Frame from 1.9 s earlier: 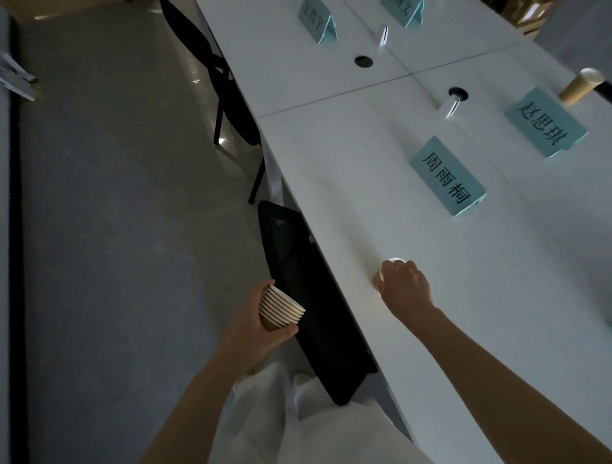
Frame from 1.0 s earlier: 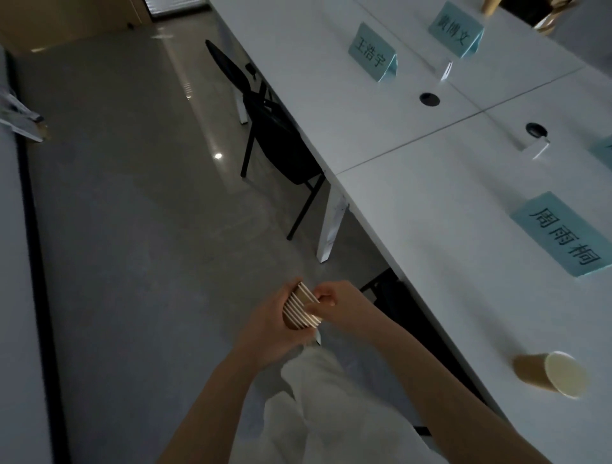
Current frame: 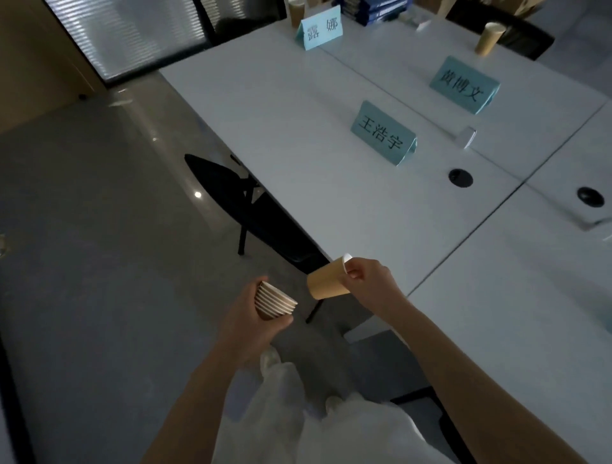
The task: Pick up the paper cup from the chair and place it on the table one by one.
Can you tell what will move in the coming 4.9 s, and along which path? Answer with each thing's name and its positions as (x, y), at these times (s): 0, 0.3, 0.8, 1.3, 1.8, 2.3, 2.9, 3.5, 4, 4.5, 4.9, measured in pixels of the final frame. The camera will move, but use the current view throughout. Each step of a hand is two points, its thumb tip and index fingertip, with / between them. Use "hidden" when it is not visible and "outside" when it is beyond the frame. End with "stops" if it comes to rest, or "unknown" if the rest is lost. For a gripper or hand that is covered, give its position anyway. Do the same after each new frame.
stack of brown paper cups: (274, 301) (238, 251) (235, 218) (241, 188) (181, 161) (111, 123) (146, 51) (202, 24) (243, 35) (256, 71) (254, 73)
brown paper cup: (330, 278) (311, 237) (341, 205) (348, 209) stops
left hand: (292, 318)/(268, 277) (248, 262)/(233, 226) (242, 225)/(233, 193) (248, 189)/(239, 164) (187, 167)/(182, 145) (105, 119)/(112, 109) (141, 49)/(144, 37) (196, 16)/(198, 8) (235, 25)/(240, 25) (253, 60)/(258, 65) (244, 66)/(251, 66)
right hand: (346, 277)/(347, 281) (314, 230)/(315, 235) (330, 194)/(330, 201) (299, 165)/(297, 166) (173, 131)/(172, 136) (101, 103)/(103, 106) (145, 28)/(144, 32) outside/(214, 8) (247, 16)/(248, 26) (267, 57)/(264, 68) (259, 53)/(258, 59)

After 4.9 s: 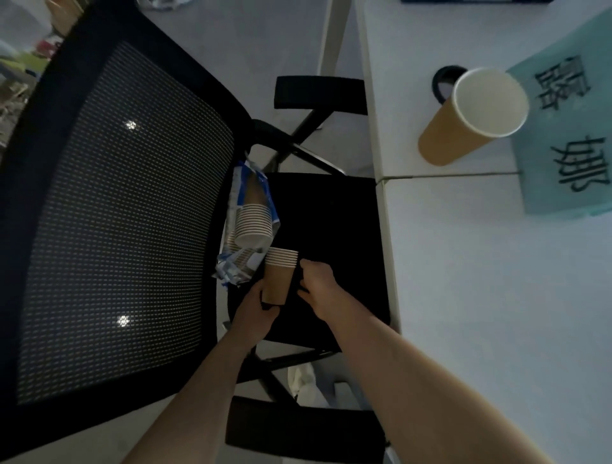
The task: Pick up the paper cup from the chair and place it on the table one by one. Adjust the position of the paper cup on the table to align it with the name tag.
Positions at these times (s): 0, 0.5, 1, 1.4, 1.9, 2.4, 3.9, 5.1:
brown paper cup: (471, 117) (471, 117) (471, 117) (471, 117) (506, 147) outside hidden hidden
left hand: (278, 306)/(268, 279) (306, 345)/(312, 330) (522, 433)/(478, 382) (533, 431)/(462, 377) (512, 428)/(458, 376) (519, 430)/(461, 377) outside outside
right hand: (300, 261)/(294, 266) (353, 325)/(339, 303) outside/(609, 309) (519, 172)/(549, 101) (483, 180)/(506, 125) outside outside outside

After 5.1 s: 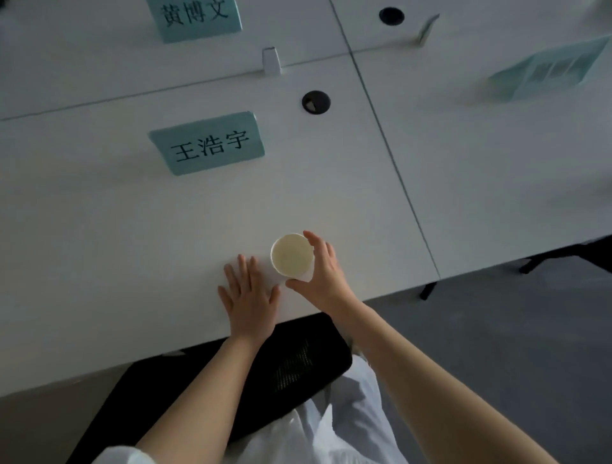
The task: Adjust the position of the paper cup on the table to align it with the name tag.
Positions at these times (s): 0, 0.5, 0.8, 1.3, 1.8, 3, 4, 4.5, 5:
brown paper cup: outside outside outside outside outside outside outside outside (604, 49)
brown paper cup: (292, 257) (319, 209) (298, 151) (277, 126) (270, 131) (270, 131) hidden hidden hidden
left hand: (276, 284)/(250, 260) (264, 254)/(240, 238) (264, 223)/(238, 214) (266, 225)/(237, 214) (261, 229)/(237, 217) outside outside/(604, 157) outside/(591, 118) (607, 137)/(579, 124)
right hand: (286, 284)/(307, 234) (315, 231)/(325, 191) (291, 169)/(305, 133) (269, 138)/(286, 102) (338, 190)/(340, 169) outside outside outside outside

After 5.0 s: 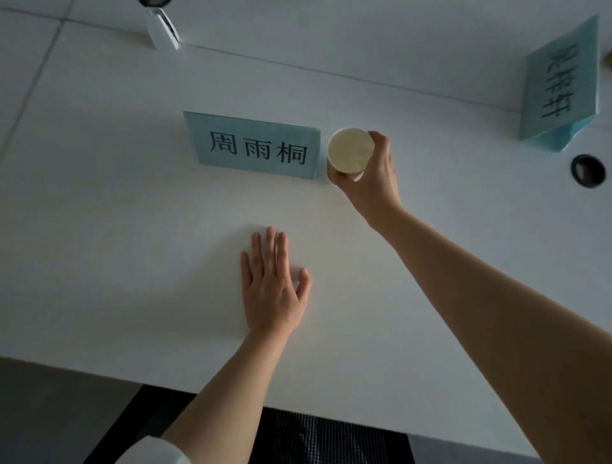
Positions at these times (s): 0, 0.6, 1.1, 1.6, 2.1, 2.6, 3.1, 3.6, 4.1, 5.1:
brown paper cup: (607, 60) (607, 60) (607, 60) (607, 60) (607, 60) (607, 60) (607, 60) (607, 60) (607, 60) outside
left hand: (297, 271)/(277, 238) (294, 271)/(275, 242) (428, 417)/(420, 382) outside outside outside outside outside outside outside/(609, 85)
right hand: (333, 169)/(368, 134) (384, 268)/(400, 243) outside/(574, 436) outside outside outside outside outside outside outside

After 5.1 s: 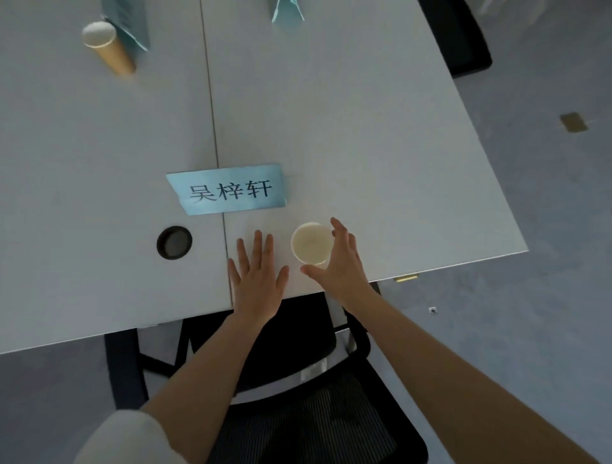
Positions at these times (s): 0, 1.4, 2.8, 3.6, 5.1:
brown paper cup: (313, 245) (302, 182) stops
left hand: (286, 264)/(265, 236) (346, 283)/(326, 266) (600, 74)/(596, 76) outside outside
right hand: (302, 266)/(333, 219) (457, 275)/(458, 259) outside outside outside

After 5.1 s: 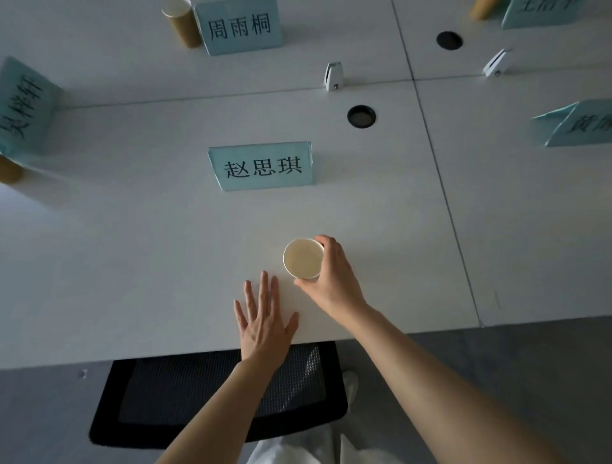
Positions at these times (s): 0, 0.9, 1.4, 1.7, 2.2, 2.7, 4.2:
brown paper cup: (304, 260) (331, 158) (319, 161) (319, 161) (319, 161) (319, 161) hidden
left hand: (294, 311)/(267, 277) (296, 243)/(270, 217) (301, 251)/(280, 224) (390, 302)/(378, 274) outside outside outside
right hand: (295, 277)/(317, 236) (317, 167)/(348, 133) (388, 252)/(406, 224) (491, 314)/(507, 291) outside outside outside

